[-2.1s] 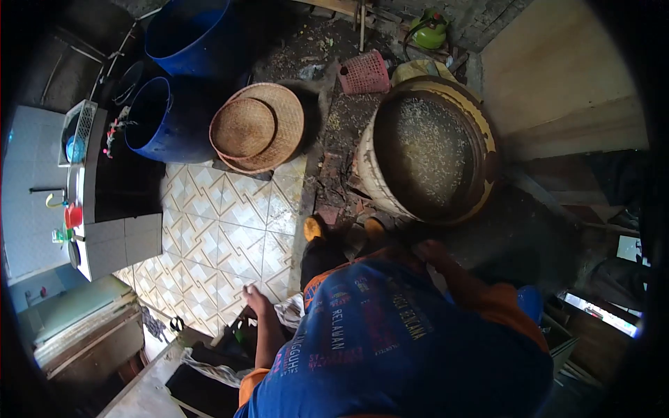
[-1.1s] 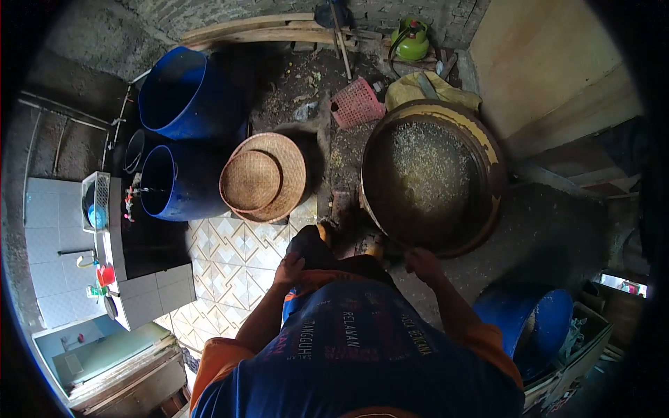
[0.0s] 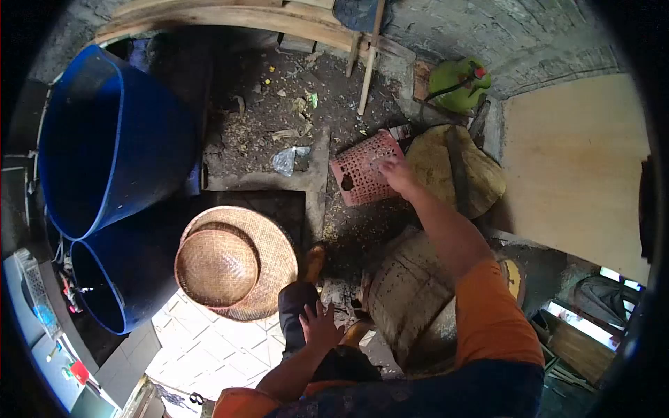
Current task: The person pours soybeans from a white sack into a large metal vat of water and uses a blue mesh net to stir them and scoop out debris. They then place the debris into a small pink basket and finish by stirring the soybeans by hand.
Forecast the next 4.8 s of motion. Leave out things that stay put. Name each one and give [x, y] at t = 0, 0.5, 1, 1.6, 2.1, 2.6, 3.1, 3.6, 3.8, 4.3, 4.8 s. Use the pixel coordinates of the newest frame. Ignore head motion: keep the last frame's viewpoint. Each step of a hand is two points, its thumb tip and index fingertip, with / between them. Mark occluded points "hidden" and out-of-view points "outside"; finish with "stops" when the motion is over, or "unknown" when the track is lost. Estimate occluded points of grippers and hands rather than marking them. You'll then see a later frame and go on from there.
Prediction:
long-handled blue mesh net: [376, 26] [376, 26] [376, 38] [373, 34] [450, 58] [528, 358] outside outside outside outside outside
left hand: [344, 323]/[331, 301] [350, 293]/[336, 278] [350, 282]/[340, 273] [356, 286]/[342, 280] [355, 315]/[340, 306] [375, 377]/[366, 364] outside outside outside outside/[292, 409] outside
right hand: [380, 163]/[382, 154] [359, 87]/[368, 82] [353, 57]/[363, 51] [353, 68]/[353, 55] [435, 137]/[443, 113] [486, 396]/[490, 379] outside outside outside outside outside

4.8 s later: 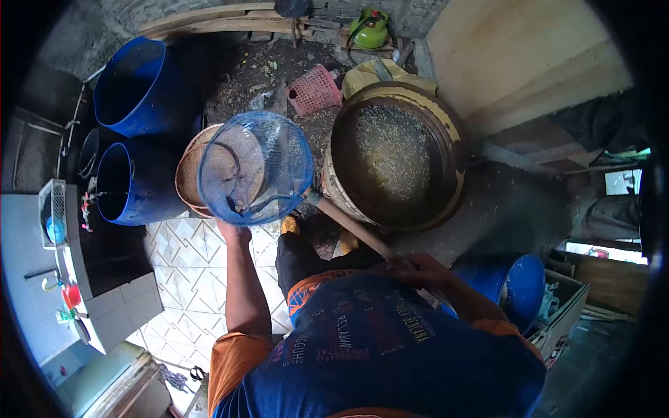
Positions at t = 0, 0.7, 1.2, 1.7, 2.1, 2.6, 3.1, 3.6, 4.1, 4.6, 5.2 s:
long-handled blue mesh net: [345, 220] [434, 217] [435, 221] [436, 194] [428, 170] [404, 155] [450, 175] [485, 182] [468, 197] [437, 208] [400, 189]
left hand: [223, 194]/[226, 187] [277, 230]/[286, 231] [275, 284]/[281, 286] [284, 285]/[287, 287] [285, 295]/[285, 297] [287, 298]/[286, 299] [290, 291]/[289, 293] [283, 283]/[281, 285] stops
right hand: [402, 275]/[392, 268] [453, 258]/[450, 260] [446, 243]/[442, 245] [442, 208]/[440, 211] [434, 186]/[433, 191] [413, 174]/[413, 175] [471, 204]/[473, 197] [513, 193]/[512, 186] [500, 208]/[498, 200] [469, 220]/[469, 216] [418, 210]/[418, 212]

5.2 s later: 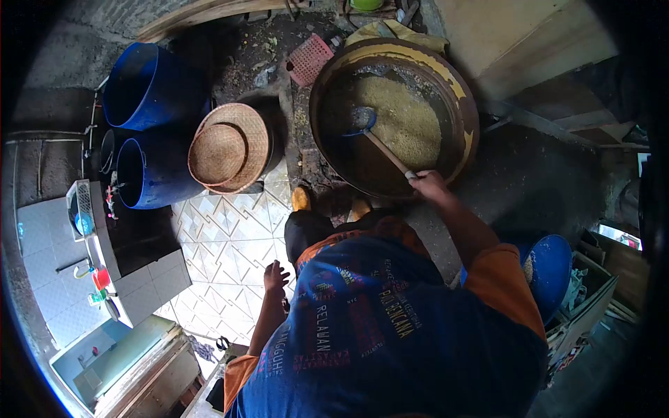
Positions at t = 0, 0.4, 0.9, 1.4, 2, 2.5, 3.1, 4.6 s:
long-handled blue mesh net: [389, 154] [384, 131] [421, 164] [447, 178] [433, 125] [394, 117] [423, 139] [412, 176]
right hand: [410, 177]/[413, 179] [395, 156]/[399, 157] [436, 204]/[435, 203] [454, 212]/[453, 213] [441, 145]/[442, 149] [407, 140]/[409, 140] [454, 175]/[454, 167] [443, 196]/[446, 195]

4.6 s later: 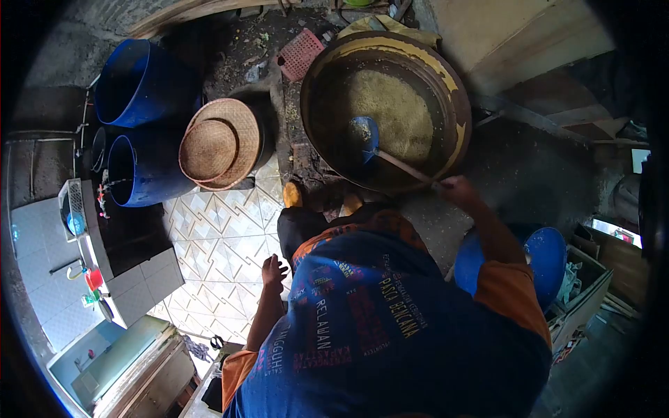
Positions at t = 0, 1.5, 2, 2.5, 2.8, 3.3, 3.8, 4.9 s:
long-handled blue mesh net: [405, 167] [409, 149] [432, 185] [440, 150] [429, 128] [398, 108] [377, 119] [456, 170]
right hand: [437, 187]/[439, 186] [424, 190]/[423, 188] [440, 222]/[437, 221] [443, 170]/[441, 176] [433, 148]/[433, 154] [404, 131]/[408, 135] [394, 149]/[396, 145] [496, 189]/[496, 178]

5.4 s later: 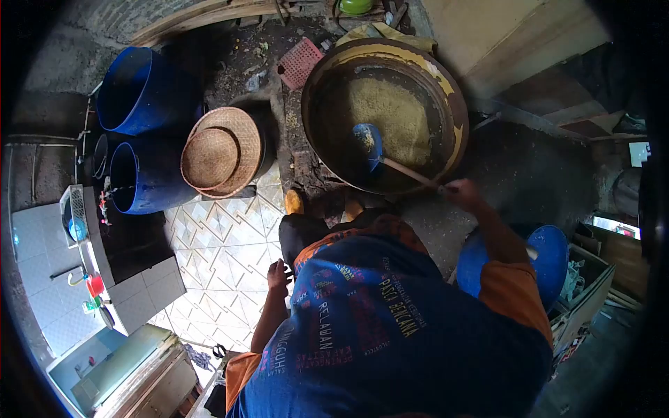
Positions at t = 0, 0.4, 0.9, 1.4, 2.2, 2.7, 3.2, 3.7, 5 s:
long-handled blue mesh net: [409, 172] [378, 156] [372, 128] [414, 168] [437, 177] [435, 142] [406, 113] [371, 120] [436, 177]
right hand: [443, 191]/[446, 190] [402, 180]/[403, 177] [386, 157]/[387, 156] [430, 208]/[429, 205] [441, 203]/[436, 207] [435, 164]/[434, 167] [411, 134]/[417, 139] [384, 145]/[389, 144] [472, 195]/[473, 187]

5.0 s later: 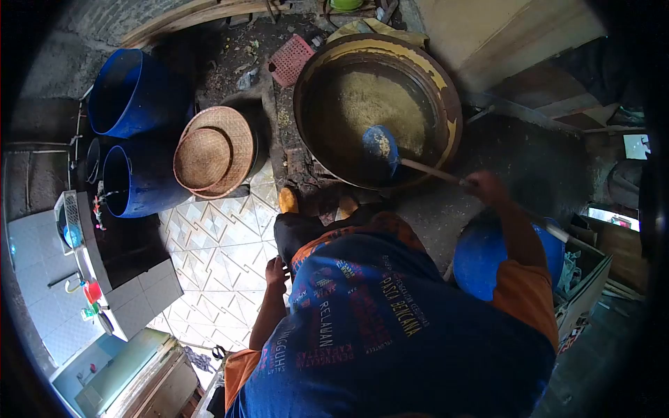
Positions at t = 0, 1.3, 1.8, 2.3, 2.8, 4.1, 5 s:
long-handled blue mesh net: [431, 171] [395, 142] [426, 191] [433, 159] [419, 121] [379, 147] [414, 139]
left hand: [278, 253]/[280, 254] [276, 251]/[277, 252] [276, 242]/[277, 244] [275, 249]/[273, 249] [273, 260]/[270, 258] [272, 256]/[274, 258] [260, 196]/[258, 200]
right hand: [467, 188]/[468, 181] [415, 180]/[414, 177] [435, 227]/[431, 226] [436, 179]/[432, 183] [423, 140]/[424, 142] [410, 179]/[408, 172] [453, 200]/[451, 190]

